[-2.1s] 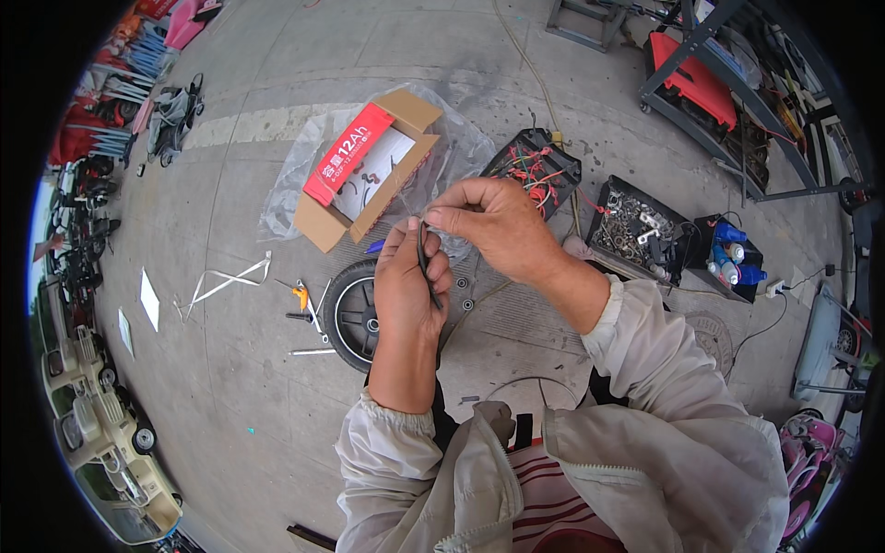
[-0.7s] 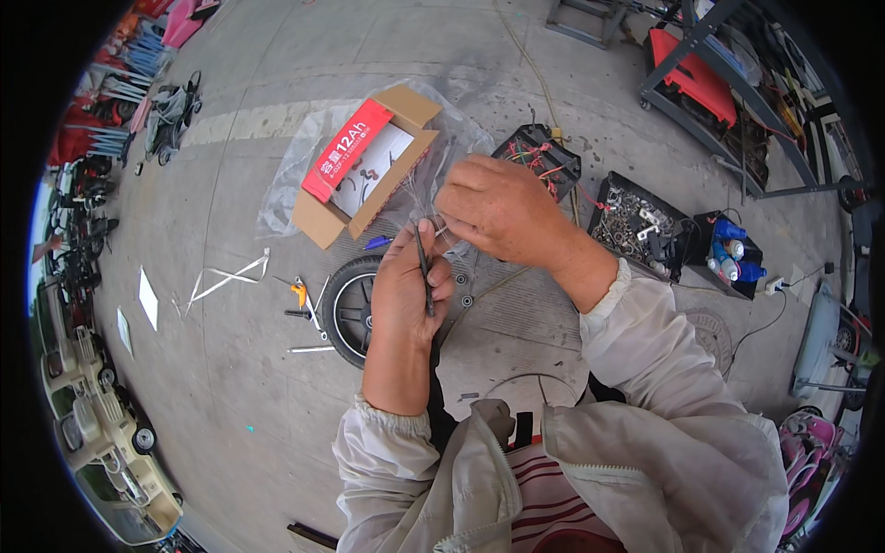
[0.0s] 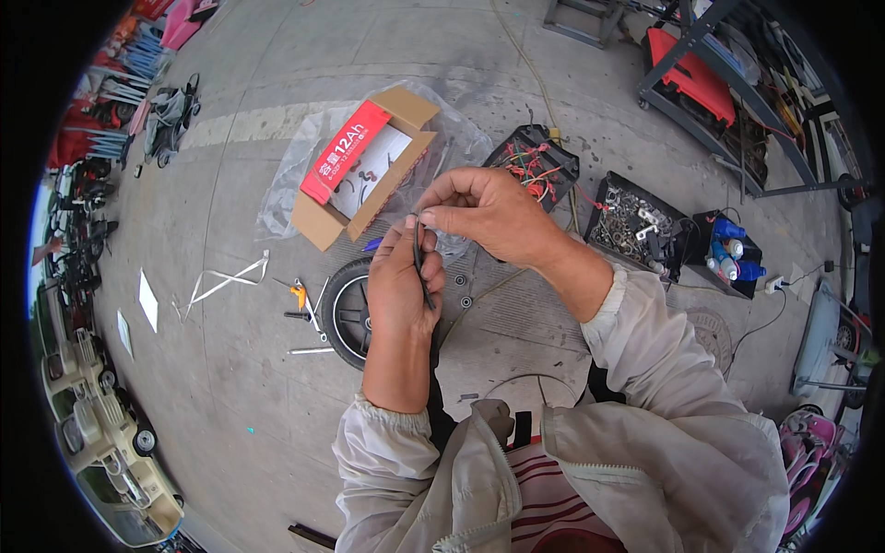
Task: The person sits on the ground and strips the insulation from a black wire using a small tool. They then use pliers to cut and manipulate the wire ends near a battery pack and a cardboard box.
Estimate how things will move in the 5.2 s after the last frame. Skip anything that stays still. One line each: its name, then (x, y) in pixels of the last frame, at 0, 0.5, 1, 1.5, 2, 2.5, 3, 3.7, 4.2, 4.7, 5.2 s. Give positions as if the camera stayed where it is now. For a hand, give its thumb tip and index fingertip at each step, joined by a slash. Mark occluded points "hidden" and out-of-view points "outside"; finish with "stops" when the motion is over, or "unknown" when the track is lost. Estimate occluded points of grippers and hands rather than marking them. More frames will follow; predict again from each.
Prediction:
black wire with bare metal strands: (419, 254) (421, 254) (406, 256) (421, 257) (424, 253) (450, 258) (429, 253) (425, 257) (427, 252) (400, 250) (429, 254)
left hand: (407, 216)/(419, 225) (414, 219)/(425, 224) (400, 216)/(420, 218) (420, 220)/(436, 221) (418, 218)/(429, 231) (444, 229)/(459, 230) (432, 213)/(443, 218) (417, 216)/(433, 236) (418, 215)/(435, 233) (399, 211)/(415, 212) (428, 220)/(439, 224)
right hand: (428, 217)/(423, 211) (430, 211)/(427, 213) (458, 177)/(459, 173) (440, 189)/(440, 185) (429, 216)/(432, 218) (530, 93)/(528, 97) (445, 200)/(443, 188) (444, 226)/(434, 217) (445, 224)/(447, 214) (472, 187)/(466, 168) (456, 192)/(449, 176)

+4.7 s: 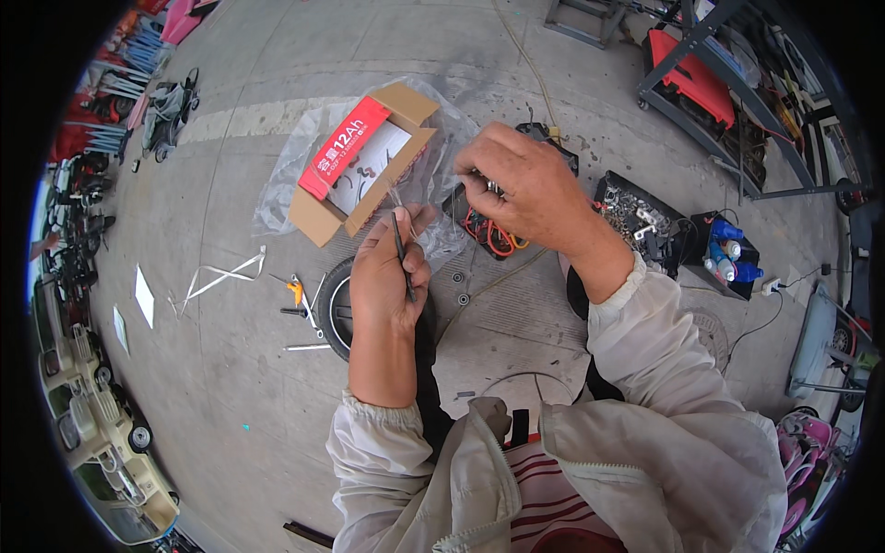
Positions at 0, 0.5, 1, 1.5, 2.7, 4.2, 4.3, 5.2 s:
black wire with bare metal strands: (400, 245) (429, 249) (424, 251) (413, 251) (398, 231) (404, 223) (414, 225) (457, 213)
left hand: (400, 205)/(415, 207) (429, 214)/(440, 219) (419, 212)/(434, 225) (414, 210)/(428, 211) (369, 211)/(385, 208) (397, 227)/(409, 232) (409, 230)/(421, 233) (446, 218)/(460, 231)
right hand: (474, 182)/(468, 162) (457, 187)/(451, 170) (444, 222)/(440, 208) (481, 175)/(482, 163) (457, 183)/(456, 192) (401, 223)/(387, 217) (410, 218)/(398, 216) (451, 203)/(454, 216)

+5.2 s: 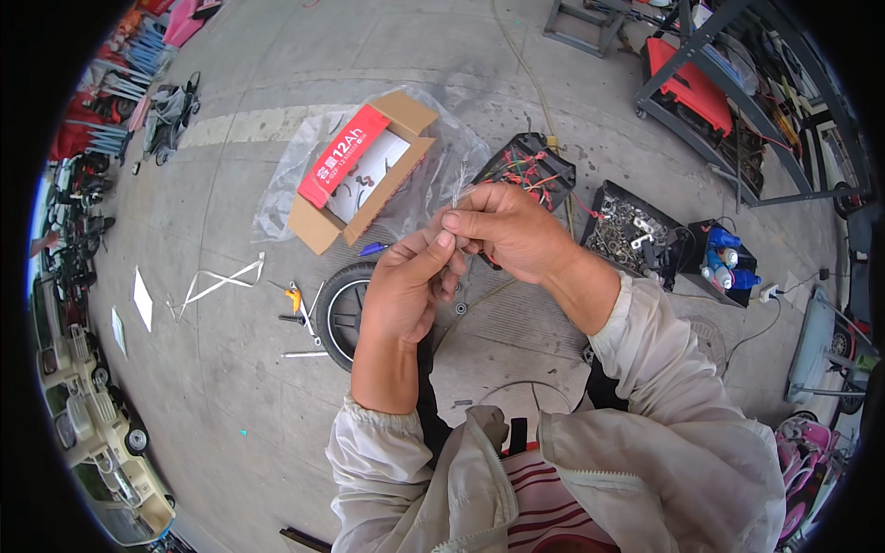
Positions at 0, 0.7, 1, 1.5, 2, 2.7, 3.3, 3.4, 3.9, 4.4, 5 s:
black wire with bare metal strands: (454, 225) (462, 222) (461, 213) (453, 230) (455, 227) (456, 227) (447, 229) (450, 230) (428, 241) (428, 256) (407, 244)
left hand: (443, 230)/(457, 243) (457, 238)/(463, 244) (451, 241)/(450, 245) (446, 248)/(460, 252) (449, 247)/(447, 245) (456, 247)/(460, 250) (450, 244)/(464, 245) (454, 243)/(465, 244) (417, 228)/(425, 218) (413, 231)/(426, 232) (383, 223)/(391, 217)
right hand: (448, 216)/(451, 229) (459, 191)/(469, 203) (513, 126)/(513, 146) (456, 200)/(438, 213) (440, 200)/(463, 210) (450, 193)/(464, 206) (444, 212)/(445, 221) (443, 212)/(450, 221) (436, 256)/(448, 251) (438, 260)/(433, 271) (427, 254)/(432, 251)

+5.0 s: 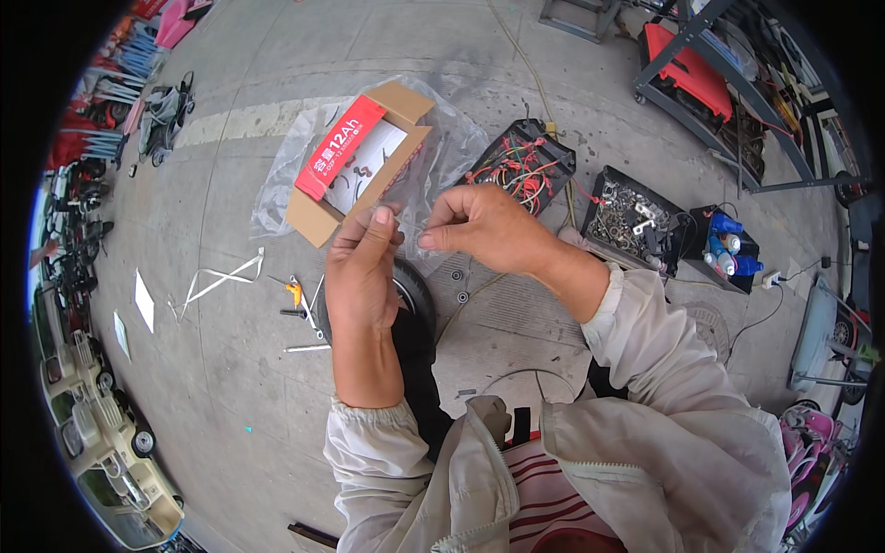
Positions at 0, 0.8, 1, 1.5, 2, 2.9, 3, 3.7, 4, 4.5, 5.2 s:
black wire with bare metal strands: (405, 232) (410, 219) (411, 231) (404, 228) (408, 237) (331, 169) (347, 170) hidden hidden hidden hidden
short black wire piece: hidden hidden hidden hidden hidden hidden hidden (340, 104) (340, 104) (326, 82) (365, 124)
left hand: (380, 211)/(389, 205) (387, 207)/(394, 206) (385, 219)/(393, 215) (391, 214)/(392, 214) (390, 220)/(392, 217) (331, 167)/(330, 167) (345, 170)/(341, 171) (321, 110)/(325, 120) (331, 137)/(332, 135) (317, 98)/(313, 95) (364, 157)/(360, 145)
right hand: (426, 242)/(431, 239) (422, 225)/(433, 224) (426, 237)/(422, 253) (412, 239)/(417, 243) (415, 248)/(419, 254) (531, 165)/(511, 181) (545, 148)/(527, 167) (558, 101)/(563, 130) (560, 106)/(569, 131) (531, 95)/(536, 121) (550, 126)/(555, 150)

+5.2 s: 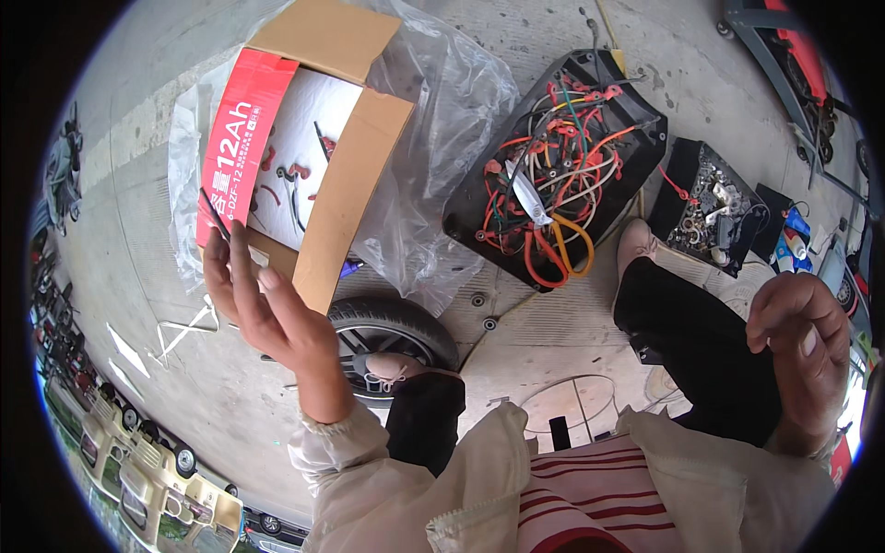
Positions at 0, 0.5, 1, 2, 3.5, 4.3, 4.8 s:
scissors with red and yellow handles: (542, 221) (535, 217) (577, 529) (820, 305) (784, 269) (760, 256) (747, 299)
tangle of coloured wires: (560, 159) (560, 159) (560, 159) (539, 152) (548, 169) stops
left hand: (263, 286)/(242, 235) (548, 244)/(506, 224) (567, 473)/(563, 419) (553, 209)/(540, 218) (350, 241)/(330, 241) (285, 244)/(287, 245) (355, 386)/(338, 352)
right hand: (803, 327)/(762, 315) (742, 502)/(725, 475) (600, 552)/(618, 504) (816, 333)/(804, 311) (787, 300)/(763, 284) (767, 283)/(740, 265) (761, 283)/(753, 295)

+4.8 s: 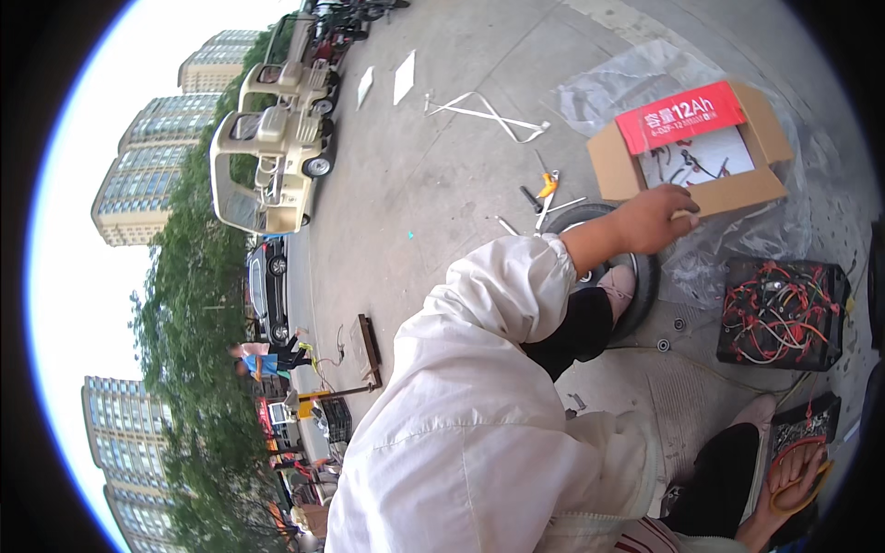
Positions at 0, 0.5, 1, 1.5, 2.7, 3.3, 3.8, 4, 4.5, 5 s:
scissors with red and yellow handles: (799, 467) (776, 536) outside hidden (688, 405) (674, 411) (747, 429) (757, 426) (737, 434) (747, 425)
tangle of coloured wires: (774, 312) (774, 312) (774, 312) (774, 312) (774, 312) (774, 312) (786, 309) (787, 314) (782, 304) (797, 320)
left hand: (687, 223)/(687, 211) (391, 420)/(408, 410) (383, 462)/(401, 456) (595, 440)/(616, 431) (735, 309)/(736, 312) (709, 337)/(706, 335) (745, 335)/(751, 319) (745, 352)/(742, 344) (752, 302)/(746, 272) (753, 357)/(774, 340)

